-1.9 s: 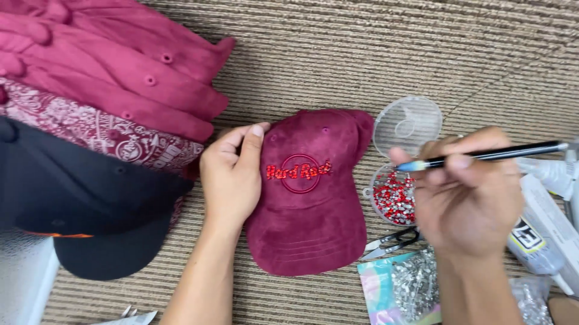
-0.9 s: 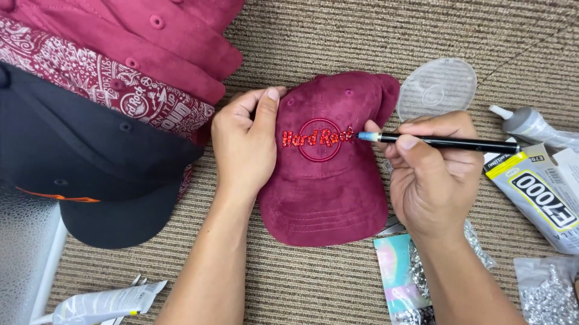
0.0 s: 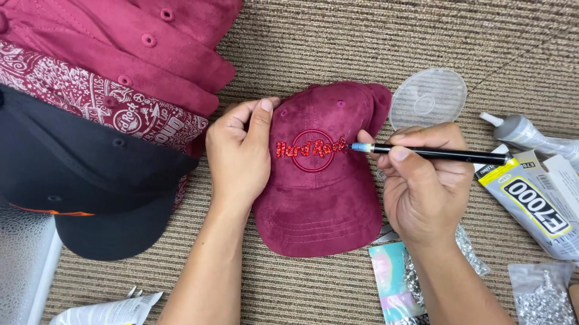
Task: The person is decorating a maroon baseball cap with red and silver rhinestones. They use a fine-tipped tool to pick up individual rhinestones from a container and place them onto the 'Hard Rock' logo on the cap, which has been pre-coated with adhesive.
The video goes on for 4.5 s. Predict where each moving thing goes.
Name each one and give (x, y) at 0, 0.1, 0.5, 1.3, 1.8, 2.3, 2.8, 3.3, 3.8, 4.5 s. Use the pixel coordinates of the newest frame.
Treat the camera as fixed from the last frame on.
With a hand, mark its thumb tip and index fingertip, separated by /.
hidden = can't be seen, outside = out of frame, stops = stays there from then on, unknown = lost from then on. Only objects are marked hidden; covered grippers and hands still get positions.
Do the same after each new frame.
black rhinestone picker pen with blue tip: (429, 153) (427, 153) (427, 153) (427, 154) (426, 154) (426, 152) (554, 116) (541, 125) (521, 127) (489, 137)
maroon Hard Rock cap with red rhinestone logo: (319, 168) (319, 168) (319, 168) (319, 169) (318, 169) (318, 169) (315, 167) (303, 167) (309, 170) (313, 173)
right hand: (398, 153)/(410, 141) (397, 152)/(411, 143) (397, 152)/(411, 144) (396, 154)/(409, 143) (395, 154)/(408, 142) (396, 152)/(407, 140) outside/(574, 114) (515, 130)/(514, 127) (491, 143)/(489, 133) (462, 145)/(462, 141)

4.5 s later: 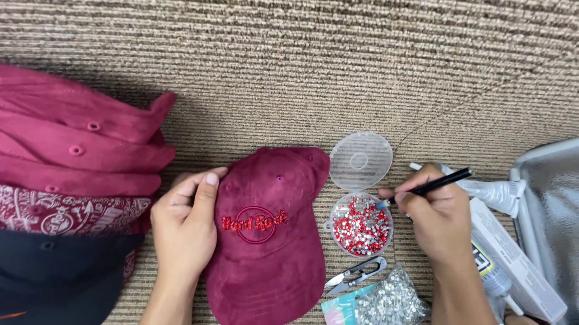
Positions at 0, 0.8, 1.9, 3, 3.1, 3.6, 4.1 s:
black rhinestone picker pen with blue tip: (424, 189) (412, 192) (433, 176) (443, 175) (430, 181) (422, 185) (416, 185)
right hand: (403, 195)/(403, 193) (393, 203)/(390, 198) (450, 172)/(440, 168) (423, 193)/(420, 180) (404, 195)/(407, 187) (399, 197)/(398, 188) (391, 197)/(390, 190)

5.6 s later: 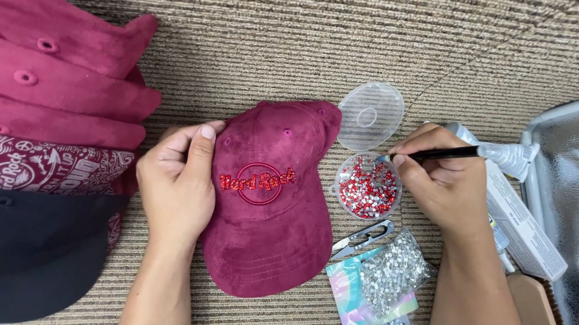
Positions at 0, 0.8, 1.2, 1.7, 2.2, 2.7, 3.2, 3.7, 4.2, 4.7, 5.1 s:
black rhinestone picker pen with blue tip: (429, 154) (507, 147) (489, 158) (452, 146) (441, 154) (425, 155) (461, 157) (426, 164) (422, 165) (426, 163) (456, 181)
right hand: (400, 162)/(403, 155) (481, 140)/(484, 126) (463, 155)/(454, 143) (421, 143)/(412, 130) (397, 168)/(420, 160) (386, 168)/(406, 164) (434, 155)/(416, 142) (401, 161)/(401, 161) (397, 160)/(398, 162) (403, 162)/(398, 159) (445, 176)/(447, 160)

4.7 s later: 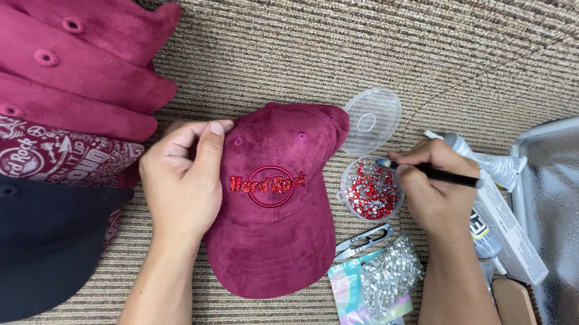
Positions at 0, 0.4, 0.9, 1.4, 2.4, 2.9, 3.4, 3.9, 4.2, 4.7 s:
black rhinestone picker pen with blue tip: (429, 172) (470, 191) (392, 208) (383, 209) (381, 210) (380, 209) (387, 207) (386, 207) (383, 207) (507, 157)
right hand: (406, 170)/(402, 167) (458, 185)/(462, 170) (364, 199)/(370, 192) (353, 201)/(360, 193) (352, 201)/(359, 195) (349, 201)/(355, 194) (359, 202)/(364, 193) (358, 203)/(363, 193) (355, 201)/(361, 194) (523, 164)/(521, 150)

